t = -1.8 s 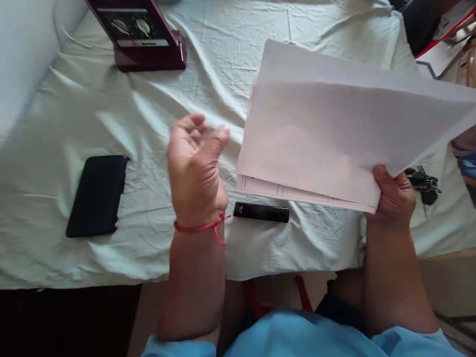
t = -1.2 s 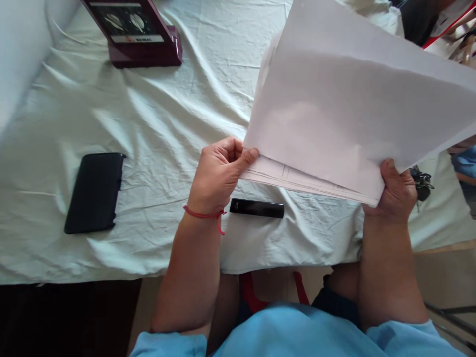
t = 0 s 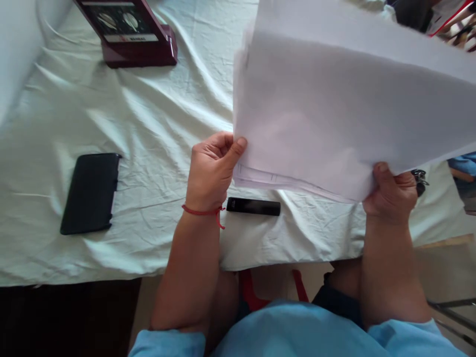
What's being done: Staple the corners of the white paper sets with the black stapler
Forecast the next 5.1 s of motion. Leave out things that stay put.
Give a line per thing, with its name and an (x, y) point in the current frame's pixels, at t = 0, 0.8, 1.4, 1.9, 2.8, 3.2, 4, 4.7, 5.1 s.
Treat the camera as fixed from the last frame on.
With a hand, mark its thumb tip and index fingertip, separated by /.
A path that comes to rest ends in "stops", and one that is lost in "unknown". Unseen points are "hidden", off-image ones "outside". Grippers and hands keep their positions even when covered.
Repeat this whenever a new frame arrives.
stack of white paper: (331, 107) (312, 141) (310, 157) (320, 137) (328, 115) (330, 112) (333, 164) (334, 169) (337, 170)
left hand: (256, 132)/(241, 147) (242, 142)/(230, 142) (253, 161)/(242, 145) (258, 154)/(246, 159) (271, 170)/(252, 174) (270, 165)/(243, 177) (262, 185)/(258, 185) (272, 209)/(263, 207) (268, 209)/(260, 208)
right hand: (374, 164)/(383, 165) (353, 175)/(367, 163) (333, 184)/(348, 170) (339, 177)/(350, 165) (353, 169)/(371, 154) (357, 170)/(369, 161) (354, 186)/(358, 180) (361, 191)/(362, 186) (363, 194)/(364, 186)

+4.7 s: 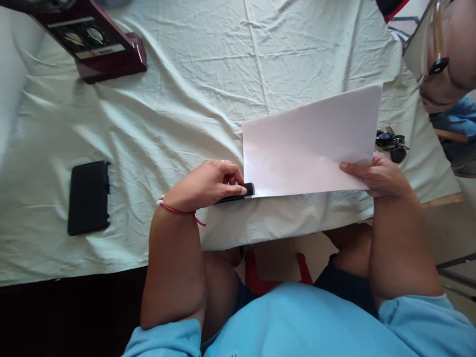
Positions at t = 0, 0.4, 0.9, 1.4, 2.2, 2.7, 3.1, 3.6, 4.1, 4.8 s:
stack of white paper: (311, 148) (312, 148) (312, 145) (321, 114) (307, 117) (310, 116) (313, 109) (311, 109) (305, 112) (292, 89)
black stapler: (232, 194) (231, 195) (233, 197) (233, 205) stops
left hand: (248, 191)/(241, 192) (245, 192)/(239, 193) (245, 194)/(237, 195) (234, 158)/(230, 165) (238, 161)/(228, 163) (245, 165)/(225, 172) (234, 143)/(219, 165) (231, 142)/(217, 162) (219, 134)/(217, 160) (216, 142)/(200, 148)
right hand: (336, 164)/(341, 160) (337, 166)/(341, 159) (336, 164)/(340, 156) (338, 151)/(352, 139) (328, 151)/(341, 141) (331, 148)/(343, 140) (334, 148)/(347, 139) (333, 151)/(345, 140) (329, 154)/(342, 143) (328, 158)/(345, 127)

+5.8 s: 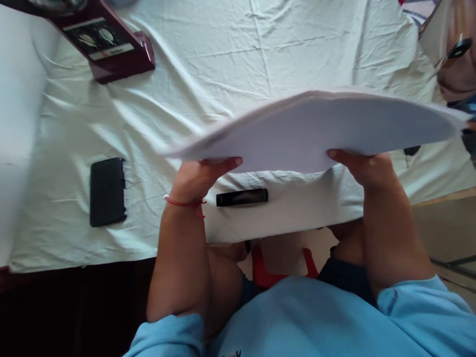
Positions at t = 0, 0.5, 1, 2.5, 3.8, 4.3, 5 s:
stack of white paper: (309, 132) (302, 118) (312, 131) (330, 144) (321, 133) (329, 116) (330, 112)
left hand: (246, 158)/(231, 153) (248, 144)/(247, 148) (244, 166)/(234, 169) (258, 195)/(255, 192) (259, 197)/(248, 197) (253, 162)/(245, 160) (255, 154)/(234, 170)
right hand: (324, 155)/(341, 138) (327, 151)/(336, 137) (332, 156)/(341, 146) (354, 161)/(360, 149) (345, 156)/(350, 145) (346, 149)/(355, 133) (346, 147)/(356, 134)

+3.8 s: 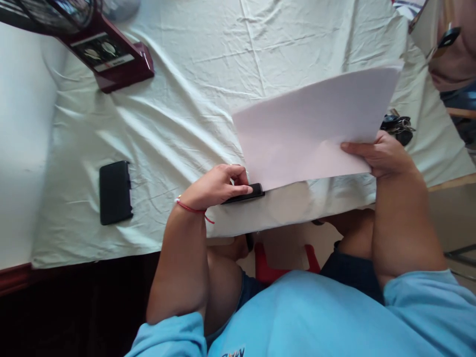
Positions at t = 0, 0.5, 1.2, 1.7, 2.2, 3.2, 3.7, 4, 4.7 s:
stack of white paper: (312, 129) (316, 111) (316, 107) (316, 102) (316, 102) (310, 92) (298, 96) (295, 105) (300, 132)
left hand: (254, 191)/(244, 192) (247, 159)/(240, 158) (247, 150)/(229, 167) (248, 152)/(230, 166) (240, 142)/(223, 161) (227, 131)/(228, 148) (232, 144)/(218, 140) (239, 145)/(226, 141) (233, 145)/(224, 142)
right hand: (336, 149)/(342, 139) (335, 143)/(345, 127) stops

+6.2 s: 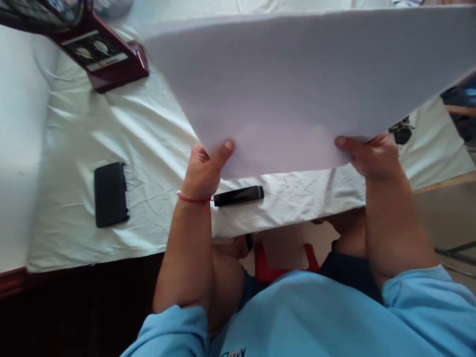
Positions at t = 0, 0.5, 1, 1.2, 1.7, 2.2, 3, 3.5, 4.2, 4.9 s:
stack of white paper: (297, 89) (301, 129) (304, 115) (300, 108) (316, 102) (320, 98) (324, 91) (327, 87) (326, 85) (325, 90)
left hand: (234, 137)/(231, 142) (242, 152)/(230, 135) (242, 143)/(237, 149) (247, 139)/(245, 144) (251, 139)/(244, 162) (261, 147)/(249, 147) (256, 146)/(244, 159) (259, 145)/(247, 163) (265, 147)/(252, 165) (261, 147)/(250, 164)
right hand: (332, 141)/(344, 124) (330, 146)/(344, 129) (328, 145)/(341, 130) (330, 143)/(340, 126) (335, 140)/(346, 124) (338, 140)/(350, 124) (341, 137)/(357, 127) (344, 135)/(360, 121) (344, 135)/(362, 125) (344, 137)/(358, 124)

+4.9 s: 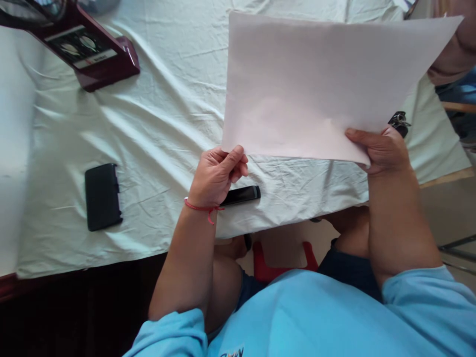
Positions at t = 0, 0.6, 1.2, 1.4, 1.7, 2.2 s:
stack of white paper: (320, 87) (316, 107) (316, 125) (313, 127) (314, 130) (313, 135)
left hand: (256, 146)/(246, 164) (254, 151)/(244, 141) (256, 177)/(252, 165) (255, 178)/(251, 169) (251, 179)/(248, 173) (253, 191)/(245, 191)
right hand: (340, 135)/(354, 122) (339, 141)/(343, 128) (336, 149)/(341, 136) (335, 150)/(340, 138) (336, 153)/(341, 142) (338, 155)/(343, 146)

